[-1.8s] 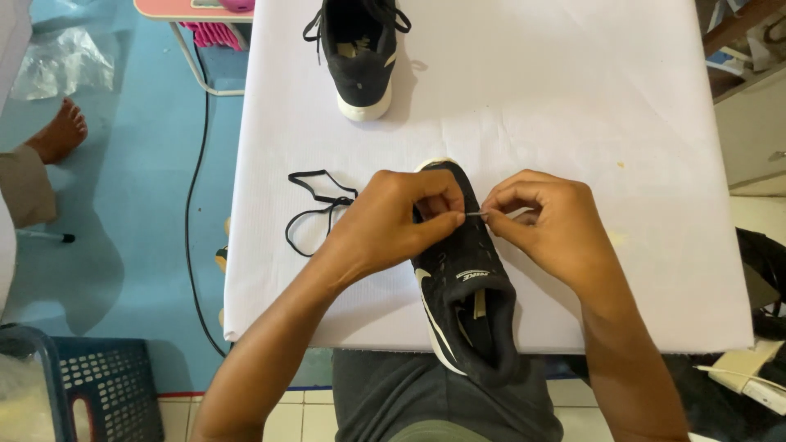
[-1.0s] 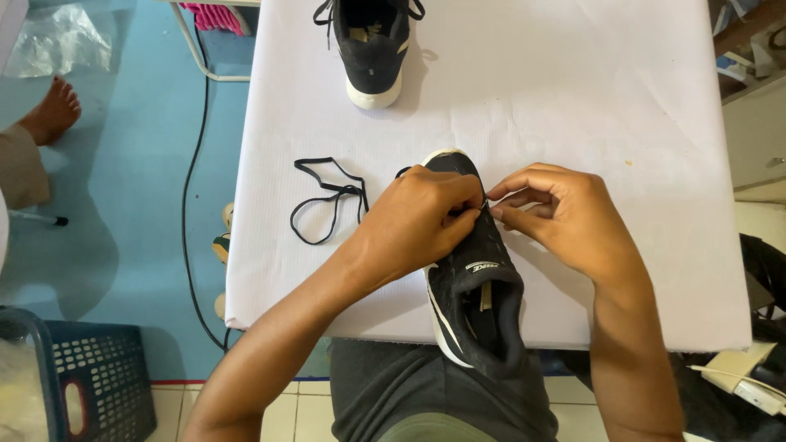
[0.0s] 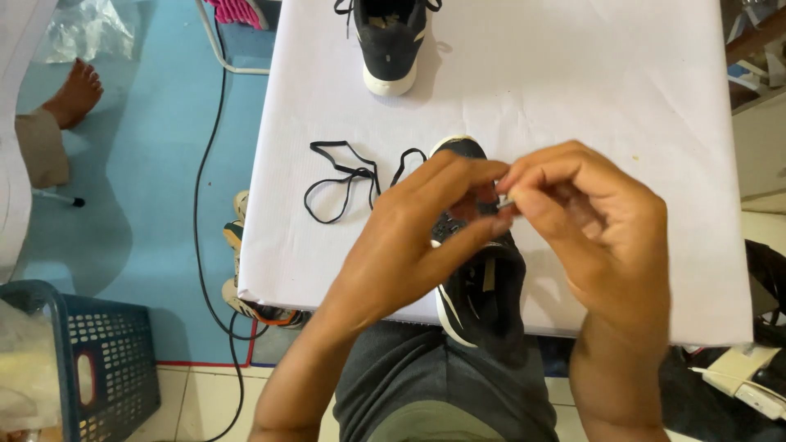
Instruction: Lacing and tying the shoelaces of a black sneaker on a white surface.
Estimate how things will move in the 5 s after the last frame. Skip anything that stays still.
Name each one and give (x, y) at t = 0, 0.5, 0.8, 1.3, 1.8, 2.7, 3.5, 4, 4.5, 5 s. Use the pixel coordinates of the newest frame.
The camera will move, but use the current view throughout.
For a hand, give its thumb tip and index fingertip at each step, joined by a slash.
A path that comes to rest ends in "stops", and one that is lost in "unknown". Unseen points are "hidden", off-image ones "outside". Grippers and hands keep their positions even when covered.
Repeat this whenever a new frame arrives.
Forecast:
black shoelace: (359, 176) (466, 174) (364, 174) (400, 206) (453, 180) (469, 173) (423, 174) (424, 225) (436, 183) (440, 191)
left hand: (498, 215)/(502, 173) (447, 156)/(453, 139) (112, 122)/(112, 119) (378, 174)/(380, 158) (440, 202)/(444, 187) (450, 163)/(462, 185) (355, 131)/(365, 142) (437, 229)/(425, 209) (442, 192)/(452, 163) (427, 190)/(448, 179)
right hand: (537, 185)/(525, 191) (468, 207)/(467, 189) (468, 206)/(460, 191) (439, 217)/(442, 209) (458, 181)/(450, 174) (440, 232)/(446, 210) (460, 191)/(454, 205) (447, 229)/(437, 218) (445, 235)/(441, 211) (463, 207)/(450, 198)

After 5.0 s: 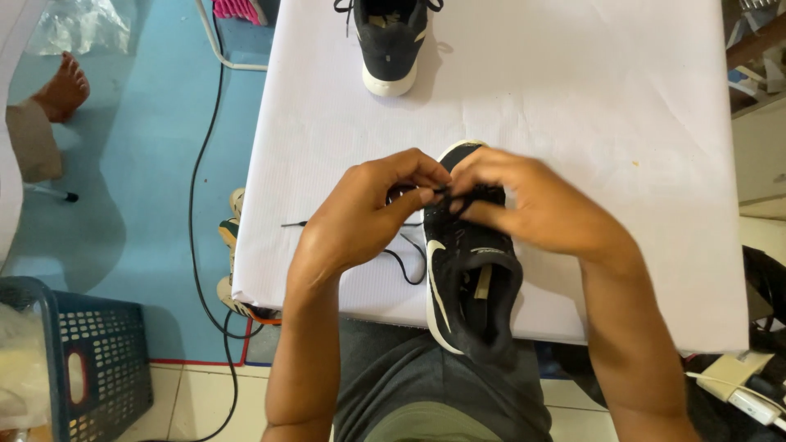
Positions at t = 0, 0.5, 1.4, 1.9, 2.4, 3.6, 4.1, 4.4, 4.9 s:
black shoelace: (440, 193) (496, 138) (535, 144) (546, 104) (499, 103) (470, 199) (470, 201) (471, 194) (494, 198)
left hand: (427, 192)/(448, 181) (464, 186)/(437, 123) (480, 191)/(494, 130) (408, 161)/(417, 181) (327, 147)/(343, 134) (269, 212)/(277, 148) (189, 192)/(179, 150) (376, 192)/(392, 152) (452, 196)/(465, 198)
right hand: (463, 210)/(449, 200) (522, 137)/(512, 122) (547, 154)/(555, 140) (642, 84)/(642, 66) (585, 87)/(569, 74) (702, 216)/(709, 182) (706, 219)/(713, 185) (574, 210)/(609, 180) (638, 184)/(669, 162)

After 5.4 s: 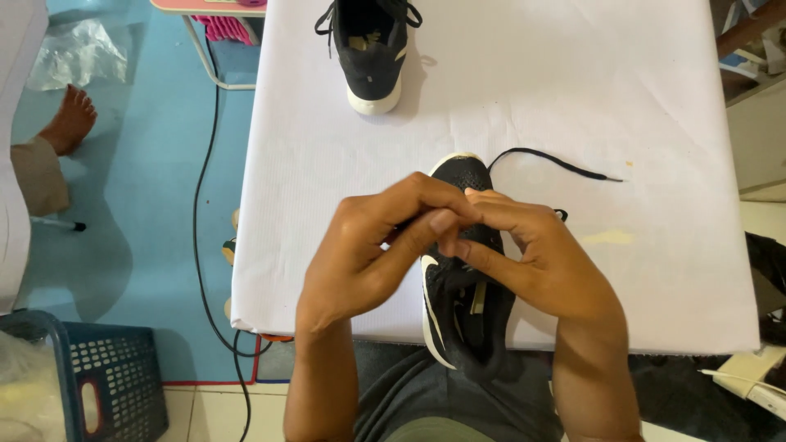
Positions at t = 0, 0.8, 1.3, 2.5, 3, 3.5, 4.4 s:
black shoelace: (504, 153) (482, 199) (470, 211) (490, 225) (501, 222) (493, 223) (490, 222)
left hand: (443, 216)/(466, 208) (459, 216)/(474, 196) (473, 216)/(470, 190) (474, 227)/(479, 222) (476, 233)/(483, 219) (390, 224)/(395, 207) (400, 270)/(411, 258)
right hand: (454, 244)/(443, 248) (471, 209)/(472, 226) (479, 203)/(484, 174) (496, 229)/(496, 222) (520, 238)/(521, 228) (679, 264)/(679, 262) (565, 247)/(567, 244)

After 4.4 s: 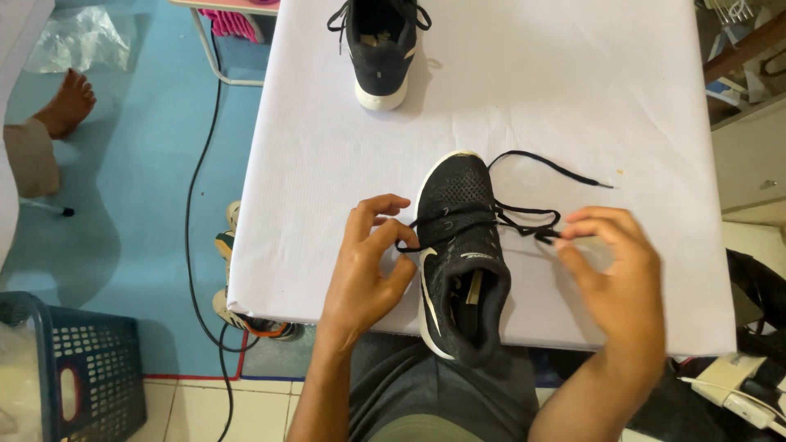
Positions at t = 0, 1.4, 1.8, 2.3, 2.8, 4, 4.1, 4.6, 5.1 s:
black shoelace: (491, 215) (500, 218) (499, 216) (503, 216) (513, 220) (476, 185) (474, 188) (496, 203) (486, 207)
left hand: (403, 257)/(413, 245) (441, 216)/(447, 213) (441, 216)/(447, 213) (442, 216)/(447, 211) (460, 219)/(473, 171) (302, 189)/(301, 177) (312, 189)/(312, 176) (468, 207)/(488, 196) (444, 205)/(469, 197)
right hand: (560, 242)/(563, 239) (543, 256)/(538, 275) (527, 272)/(538, 306) (542, 205)/(546, 208) (484, 221)/(481, 212) (561, 184)/(561, 178) (546, 196)/(561, 175) (512, 210)/(496, 201) (501, 194)/(486, 207)

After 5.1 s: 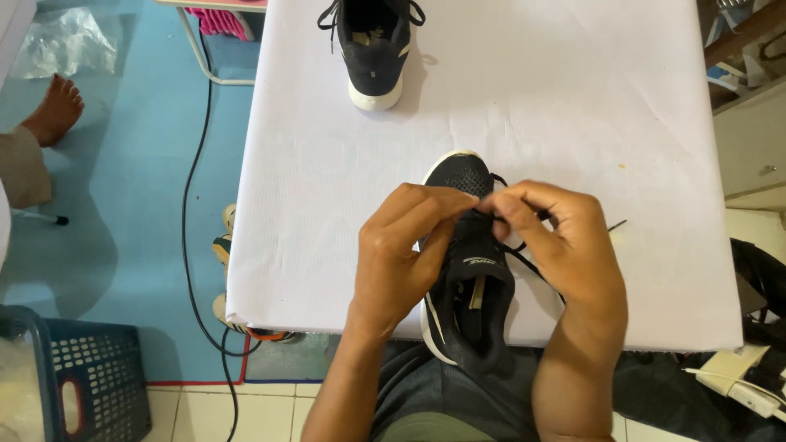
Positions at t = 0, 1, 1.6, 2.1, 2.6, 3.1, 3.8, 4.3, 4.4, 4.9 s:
black shoelace: (486, 212) (507, 212) (470, 216) (463, 224) (453, 226) (448, 226) (444, 219) (448, 221) (450, 221) (470, 209)
left hand: (443, 212)/(469, 204) (457, 213)/(474, 186) (443, 231)/(457, 225) (434, 221)/(447, 224) (429, 220)/(442, 224) (424, 220)/(436, 220) (375, 222)/(373, 222) (166, 248)/(162, 250) (192, 237)/(192, 242) (440, 227)/(441, 221)
right hand: (501, 199)/(487, 211) (566, 201)/(547, 199) (481, 216)/(482, 223) (472, 229)/(479, 238) (460, 228)/(460, 232) (456, 227)/(455, 235) (481, 223)/(476, 190) (537, 177)/(527, 164) (526, 173)/(519, 166) (502, 179)/(492, 173)

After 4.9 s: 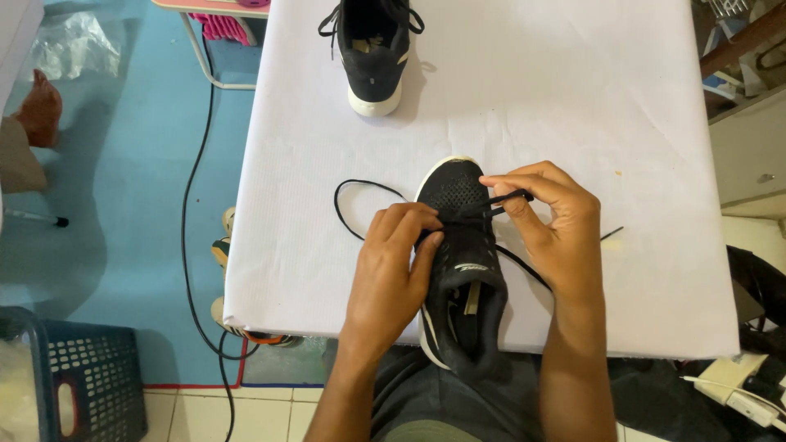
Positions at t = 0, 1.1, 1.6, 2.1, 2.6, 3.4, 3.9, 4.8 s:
black sneaker with white sole: (462, 265) (458, 265) (459, 265) (462, 265) (460, 266) (452, 271) stops
black shoelace: (464, 216) (452, 227) (452, 227) (456, 224) (457, 228) (451, 235) (444, 244) (440, 241)
left hand: (435, 233)/(436, 227) (348, 233)/(351, 218) (399, 229)/(407, 231) (425, 228)/(428, 220) (416, 238)/(417, 244) (397, 263)/(399, 277) (370, 271)/(390, 275) (374, 270)/(373, 287)
right hand: (496, 186)/(486, 181) (486, 205)/(482, 189) (490, 215)/(482, 198) (493, 213)/(489, 202) (496, 241)/(492, 234) (503, 251)/(513, 273) (529, 238)/(509, 252) (532, 220)/(528, 243)

